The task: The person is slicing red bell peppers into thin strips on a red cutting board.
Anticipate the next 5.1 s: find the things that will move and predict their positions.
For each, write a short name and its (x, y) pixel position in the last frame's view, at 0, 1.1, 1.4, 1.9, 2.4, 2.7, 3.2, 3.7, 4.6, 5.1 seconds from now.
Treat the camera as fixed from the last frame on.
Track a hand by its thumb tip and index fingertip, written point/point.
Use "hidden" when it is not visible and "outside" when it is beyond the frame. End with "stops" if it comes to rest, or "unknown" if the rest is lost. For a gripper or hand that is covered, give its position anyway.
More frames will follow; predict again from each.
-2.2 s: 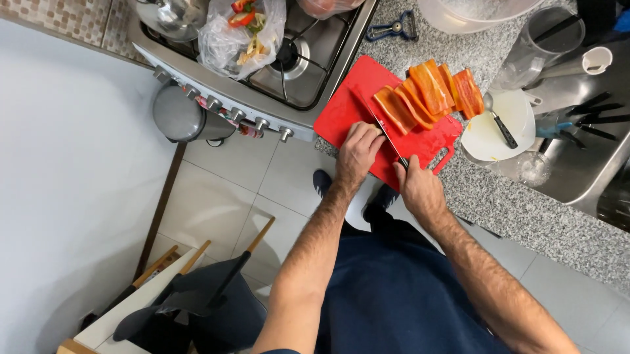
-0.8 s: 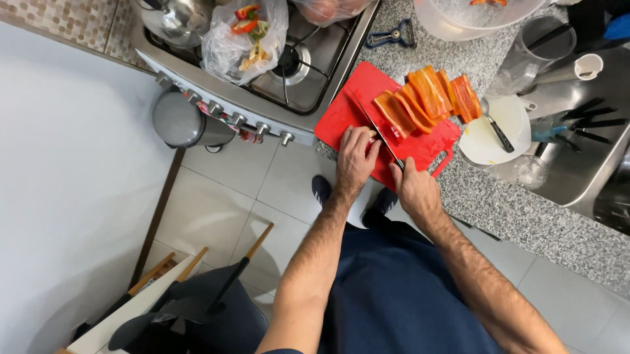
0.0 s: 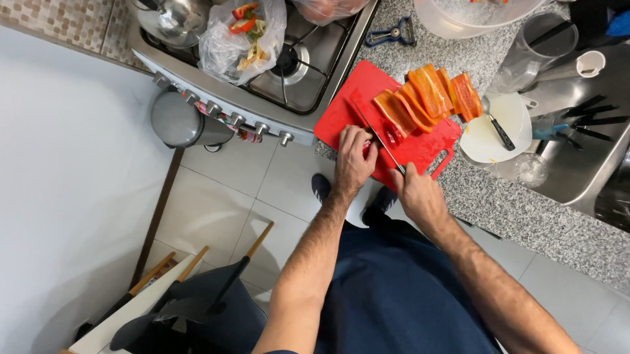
black-handled chef's knife: (382, 143) (385, 143) (377, 136) (380, 136) (376, 138) (376, 136) (382, 132) (375, 140) (371, 138) (367, 136)
right hand: (393, 172)/(406, 177) (398, 177)/(408, 183) (390, 168)/(402, 173) (393, 169)/(403, 177) (392, 172)/(405, 179) (392, 171)/(405, 179) (394, 168)/(405, 176) (389, 174)/(403, 180) (387, 173)/(398, 178) (381, 166)/(395, 171)

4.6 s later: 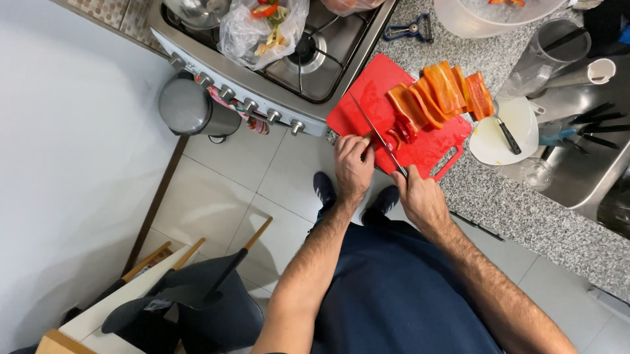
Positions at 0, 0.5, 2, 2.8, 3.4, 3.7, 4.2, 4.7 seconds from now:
black-handled chef's knife: (380, 139) (375, 137) (386, 138) (377, 133) (385, 137) (385, 133) (377, 131) (389, 127)
red bell pepper piece: (366, 149) (369, 147) (367, 132) (369, 132) (369, 133) (370, 135) (368, 132) (367, 130)
left hand: (374, 146)/(370, 140) (376, 144)/(371, 140) (374, 137)/(373, 127) stops
right hand: (394, 174)/(404, 180) (388, 167)/(401, 174) (394, 171)/(406, 178) (385, 162)/(399, 170) (394, 169)/(408, 176) (394, 169)/(404, 176) (385, 159)/(399, 164) (397, 160)/(409, 166)

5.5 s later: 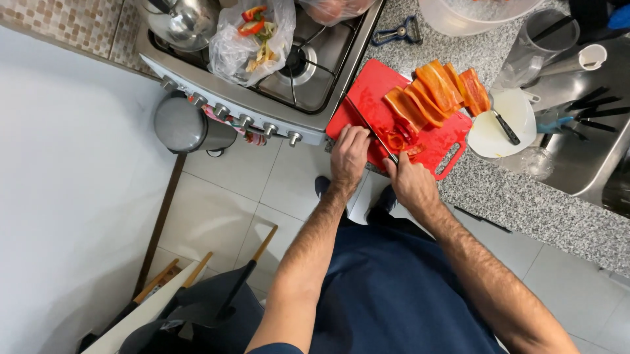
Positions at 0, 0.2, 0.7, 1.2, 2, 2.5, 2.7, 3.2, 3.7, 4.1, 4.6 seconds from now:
black-handled chef's knife: (374, 134) (382, 142) (402, 164) (397, 153) (380, 144) (409, 171) (436, 175) (521, 95) (558, 106) (484, 150) (480, 104)
stack of orange-red pepper slabs: (439, 93) (439, 93) (439, 93) (439, 93) (439, 93) (439, 93) (439, 93) (439, 93) (439, 93) (439, 93) (444, 108)
orange-red pepper slab: (404, 109) (404, 109) (404, 109) (404, 109) (404, 109) (404, 109) (404, 109) (404, 109) (404, 109) (404, 109) (412, 123)
left hand: (370, 136)/(370, 132) (372, 135)/(370, 132) (370, 132)/(365, 130) (367, 130)/(364, 131) (363, 131)/(363, 134) (363, 127)/(362, 130) (363, 127)/(364, 127) (500, 94)/(549, 64) (412, 51)/(425, 39) (374, 133)/(371, 120) (396, 123)/(414, 100)
right hand: (386, 161)/(400, 163) (398, 172)/(412, 175) (420, 194)/(433, 201) (413, 184)/(424, 195) (395, 171)/(412, 178) (431, 204)/(445, 213) (452, 203)/(467, 211) (523, 106)/(560, 113) (584, 159)/(607, 171) (467, 189)/(480, 204) (458, 146)/(474, 131)

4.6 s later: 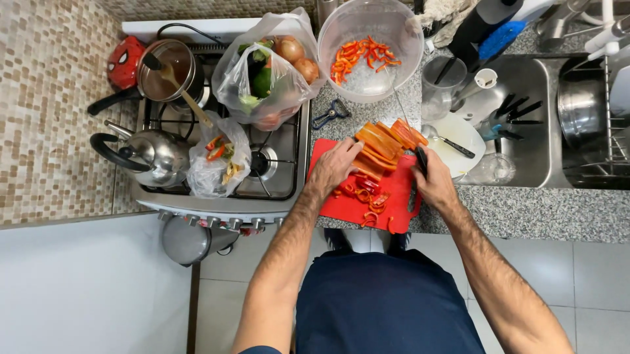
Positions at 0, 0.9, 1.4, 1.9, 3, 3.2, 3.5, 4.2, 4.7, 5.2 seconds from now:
black-handled chef's knife: (411, 133) (441, 205) (413, 226) (382, 216) (421, 229) (426, 222) (437, 220) (416, 223) (381, 213) (378, 223)
orange-red pepper slab: (366, 165) (358, 149) stops
handful of thin red pepper strips: (368, 196) (374, 196) (376, 195) (372, 196) (360, 184) (359, 167) (384, 51) (363, 60) stops
left hand: (357, 168)/(362, 146) (379, 232)/(367, 169) (387, 218)/(378, 175) (382, 224)/(371, 173) (368, 174)/(360, 176) (365, 159)/(360, 165) (384, 44)/(382, 56) (368, 163)/(356, 150) (360, 209)/(352, 185) (356, 201)/(358, 188)
right hand: (410, 169)/(417, 153) (461, 243)/(460, 245) (428, 262)/(425, 273) (379, 253)/(369, 265) (429, 271)/(425, 288) (433, 268)/(427, 281) (443, 266)/(438, 278) (435, 263)/(435, 279) (403, 248)/(404, 265) (400, 252)/(403, 269)

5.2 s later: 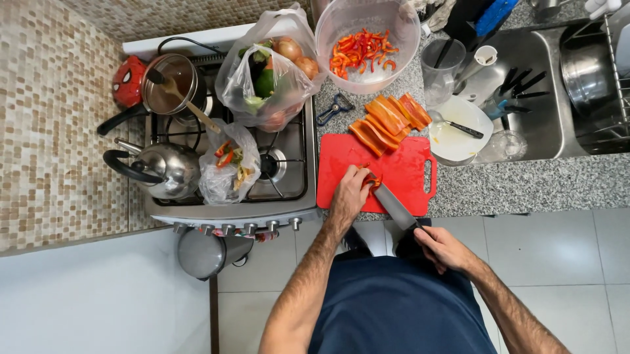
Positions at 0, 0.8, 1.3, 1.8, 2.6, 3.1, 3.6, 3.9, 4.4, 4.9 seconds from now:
black-handled chef's knife: (394, 206) (406, 92) (426, 53) (390, 88) (387, 89) outside (435, 109) (401, 118) (411, 114) (407, 171)
orange-red pepper slab: (367, 139) (367, 139) (367, 139) (367, 139) (367, 139) (368, 136) (355, 143) (377, 165) (381, 164) (362, 169)
small bunch of red pepper strips: (373, 181) (382, 56) (375, 42) hidden hidden hidden hidden hidden hidden hidden
single thin red pepper strip: hidden (356, 169) (358, 156) (352, 109) hidden hidden hidden hidden hidden hidden
left hand: (370, 186)/(371, 174) (374, 65)/(382, 50) (355, 145)/(353, 141) (350, 117)/(349, 120) (351, 160)/(352, 152) (378, 136)/(356, 139) (359, 148)/(349, 144) (382, 169)/(368, 156) (380, 168)/(374, 158) (357, 173)/(355, 164)
right hand: (420, 232)/(424, 248) (432, 113)/(435, 137) (437, 90)/(453, 102) (396, 130)/(402, 121) (390, 130)/(398, 124) (413, 54)/(417, 55) (429, 162)/(435, 167) (391, 177)/(407, 176) (395, 174)/(413, 171) (426, 199)/(434, 208)

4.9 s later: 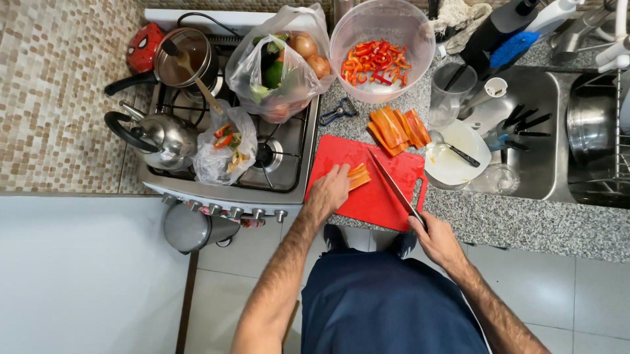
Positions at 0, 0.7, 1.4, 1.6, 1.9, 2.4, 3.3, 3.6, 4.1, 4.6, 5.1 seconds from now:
black-handled chef's knife: (396, 188) (386, 187) (379, 181) (378, 180) (371, 176) (373, 172) (368, 177) (364, 172) (371, 171) (365, 175) (366, 174)
left hand: (348, 181)/(348, 172) (360, 182)/(355, 168) (362, 181)/(357, 166) (362, 179)/(356, 167) (361, 179)/(356, 166) (360, 179)/(355, 168) (359, 180)/(354, 167) (362, 179)/(355, 164) (357, 175)/(351, 167) stops
right hand: (409, 219)/(416, 229) (403, 217)/(411, 225) (398, 211)/(407, 220) (396, 209)/(407, 218) (387, 205)/(400, 213) (387, 202)/(399, 211) (381, 205)/(394, 214) (377, 200)/(390, 205) stops

